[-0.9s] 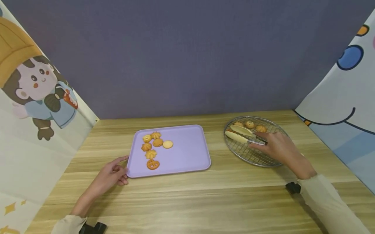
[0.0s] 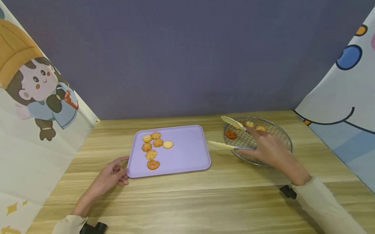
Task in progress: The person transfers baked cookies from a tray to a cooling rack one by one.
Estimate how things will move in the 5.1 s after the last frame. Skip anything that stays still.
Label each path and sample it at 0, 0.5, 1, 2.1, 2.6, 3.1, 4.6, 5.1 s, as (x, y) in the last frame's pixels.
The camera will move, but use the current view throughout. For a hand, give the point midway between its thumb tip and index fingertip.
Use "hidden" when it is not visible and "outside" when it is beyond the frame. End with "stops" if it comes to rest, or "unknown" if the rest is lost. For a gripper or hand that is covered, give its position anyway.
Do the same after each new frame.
metal tongs with cream tips: (239, 138) (205, 145) (187, 150) (183, 145) (185, 146) (189, 147) (212, 153) (230, 154)
pale round cookie: (168, 144) (168, 144) (168, 144) (168, 143) (171, 143) (172, 145) (192, 148) (207, 147)
right hand: (243, 140) (210, 148) (190, 152) (186, 147) (189, 149) (192, 150) (220, 157) (236, 158)

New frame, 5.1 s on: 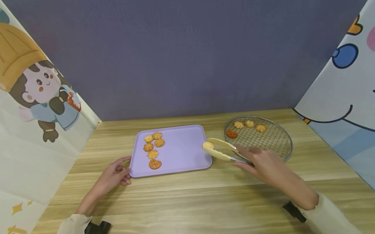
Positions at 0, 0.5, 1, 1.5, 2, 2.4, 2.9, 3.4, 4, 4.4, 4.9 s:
metal tongs with cream tips: (231, 153) (250, 151) (258, 148) (263, 145) (262, 139) (261, 140) (262, 141) (257, 138) (227, 146) (211, 148) (194, 153)
pale round cookie: (208, 146) (228, 140) (238, 140) (245, 136) stops
right hand: (237, 156) (256, 156) (265, 153) (270, 149) (267, 143) (267, 144) (266, 144) (263, 140) (231, 148) (215, 152) (197, 156)

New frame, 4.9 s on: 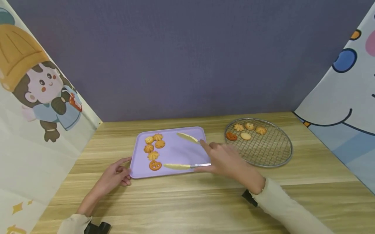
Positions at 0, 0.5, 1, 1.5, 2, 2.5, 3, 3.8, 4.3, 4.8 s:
metal tongs with cream tips: (195, 154) (179, 157) (176, 161) (183, 157) (186, 155) (185, 156) (185, 156) (185, 154) (203, 156) (224, 156)
orange pretzel-shaped cookie: (155, 166) (155, 166) (155, 166) (164, 157) (172, 153) (172, 152) (174, 153) (171, 150) (186, 151) (206, 148)
right hand: (198, 157) (182, 159) (180, 164) (186, 161) (190, 159) (190, 164) (190, 163) (190, 160) (207, 159) (230, 160)

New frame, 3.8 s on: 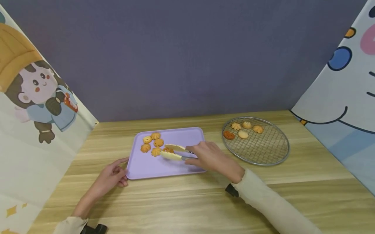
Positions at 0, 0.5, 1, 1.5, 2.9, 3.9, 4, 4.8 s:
metal tongs with cream tips: (183, 153) (201, 155) (222, 155) (247, 148) (285, 140) (286, 142) (285, 143) (252, 147)
orange pretzel-shaped cookie: (169, 150) (183, 151) (203, 148) (229, 138) (274, 131) (274, 134) stops
right hand: (188, 160) (205, 158) (228, 159) (253, 152) (292, 146) (291, 147) (291, 146) (259, 149)

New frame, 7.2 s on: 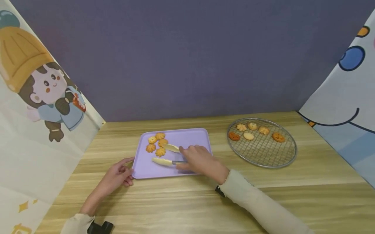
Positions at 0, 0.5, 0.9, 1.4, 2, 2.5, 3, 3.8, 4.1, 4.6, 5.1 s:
metal tongs with cream tips: (176, 156) (176, 155) (176, 155) (176, 153) (187, 156) (196, 156) (213, 153) (249, 153) (262, 147) (274, 147) (278, 148)
golden flower-shaped cookie: (161, 152) (161, 152) (161, 150) (159, 150) (166, 151) (174, 151) (192, 146) (227, 141) (242, 135) (256, 134) (260, 136)
right hand: (179, 160) (179, 159) (179, 159) (178, 158) (190, 160) (200, 160) (219, 157) (254, 157) (269, 153) (281, 152) (285, 154)

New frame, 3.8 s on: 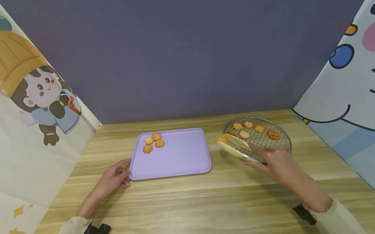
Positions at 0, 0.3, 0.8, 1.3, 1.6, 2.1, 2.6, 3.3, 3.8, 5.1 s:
metal tongs with cream tips: (244, 151) (257, 145) (269, 145) (273, 146) (274, 146) (276, 147) (272, 147) (238, 155) (203, 153) (173, 148)
golden flower-shaped cookie: (223, 140) (237, 134) (251, 132) (255, 134) (257, 135) stops
right hand: (249, 155) (264, 151) (276, 150) (280, 151) (282, 151) (282, 152) (278, 152) (243, 158) (210, 157) (178, 154)

